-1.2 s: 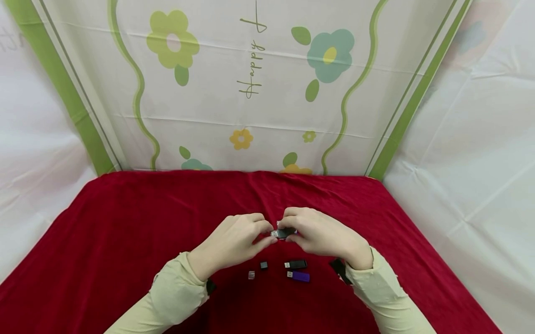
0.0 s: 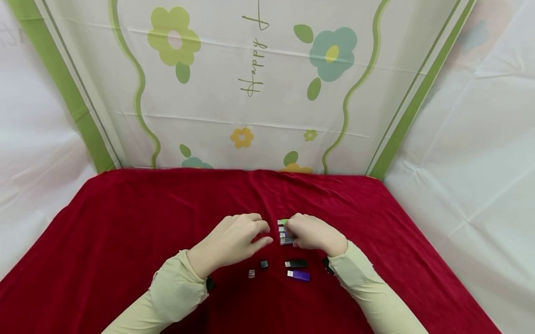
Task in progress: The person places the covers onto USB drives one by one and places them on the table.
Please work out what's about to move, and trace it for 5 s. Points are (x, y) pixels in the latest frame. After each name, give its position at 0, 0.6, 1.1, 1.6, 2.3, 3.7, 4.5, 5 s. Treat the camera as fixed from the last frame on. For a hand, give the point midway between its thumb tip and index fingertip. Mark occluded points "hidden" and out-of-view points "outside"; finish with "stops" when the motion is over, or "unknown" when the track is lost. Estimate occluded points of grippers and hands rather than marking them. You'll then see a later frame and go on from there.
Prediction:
black USB drive: (296, 263) (296, 263) (296, 263) (296, 263) (294, 264) (283, 232) (295, 225) (298, 224)
left hand: (268, 241) (268, 242) (269, 244) (267, 244) (265, 244) (262, 245) (265, 262) (265, 271)
right hand: (299, 242) (297, 243) (299, 260) (301, 268) (302, 268) (284, 240) (297, 231) (299, 231)

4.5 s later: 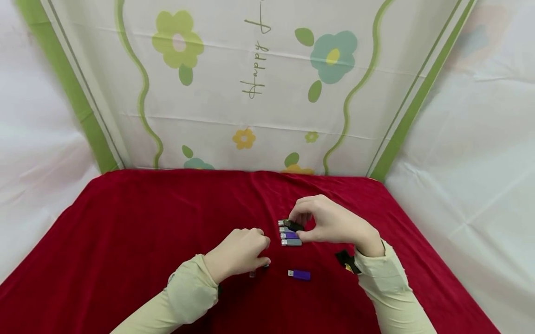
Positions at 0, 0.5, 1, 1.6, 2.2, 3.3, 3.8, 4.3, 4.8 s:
black USB cap: (267, 265) (268, 266) (270, 267) (271, 267) (269, 262) (277, 220) stops
left hand: (264, 261) (264, 270) (264, 273) (269, 273) (268, 267) (278, 228) stops

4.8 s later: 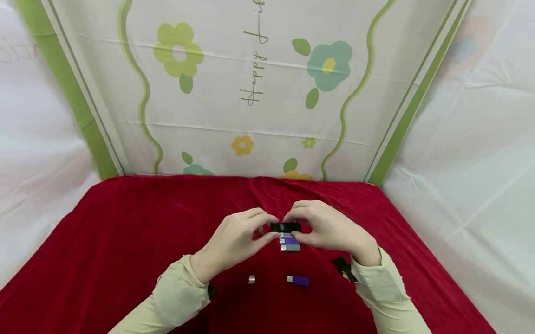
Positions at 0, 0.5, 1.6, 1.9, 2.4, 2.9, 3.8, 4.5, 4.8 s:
black USB drive: (289, 227) (288, 226) (283, 230) (283, 231) (291, 249) (288, 256) stops
black USB cap: (275, 227) (275, 227) (271, 231) (272, 232) (283, 248) (282, 256) stops
left hand: (277, 233) (277, 233) (274, 237) (271, 239) (268, 240) (267, 243) (267, 246) stops
right hand: (289, 234) (287, 232) (283, 236) (284, 238) (298, 252) (298, 260) (293, 272) (296, 288) (296, 286)

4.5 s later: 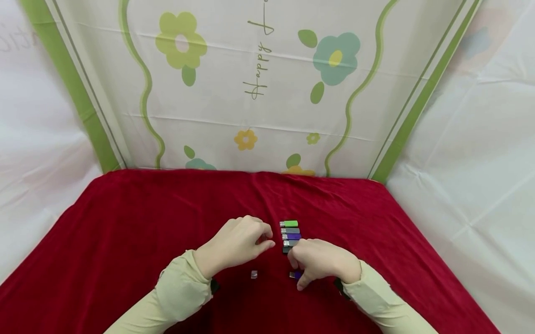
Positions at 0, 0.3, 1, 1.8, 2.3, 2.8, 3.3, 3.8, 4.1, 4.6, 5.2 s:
purple USB drive: (298, 276) (297, 275) (297, 271) (305, 249) (306, 247) (304, 248) (304, 248) (305, 248) (305, 249) (306, 247) (305, 243)
clear USB cap: (254, 275) (254, 275) (254, 275) (254, 275) hidden hidden hidden hidden hidden hidden (265, 246)
left hand: (271, 246) (271, 246) (269, 248) (256, 270) (255, 275) (252, 278) (253, 281) (256, 283) (255, 282) (261, 270) (266, 254)
right hand: (300, 285) (300, 284) (299, 277) (306, 254) (305, 253) (305, 254) (304, 254) (303, 254) (303, 255) (305, 253) (301, 248)

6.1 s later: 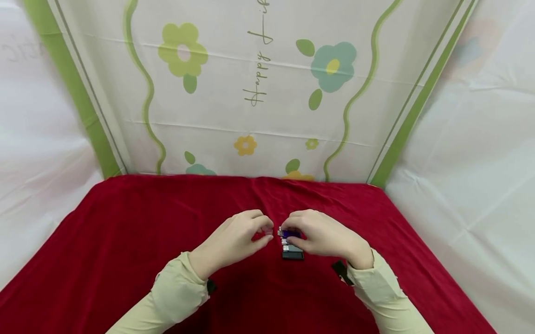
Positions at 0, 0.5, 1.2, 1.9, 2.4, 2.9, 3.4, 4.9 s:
purple USB drive: (290, 234) (289, 234) (286, 236) (286, 234) (286, 233) (285, 235) (284, 236) (295, 259)
clear USB cap: (268, 230) (274, 234) (276, 237) (276, 235) (276, 234) (275, 235) (274, 236) (287, 260)
right hand: (285, 240) (286, 241) (284, 242) (287, 240) (287, 238) (285, 240) (284, 241) (303, 263)

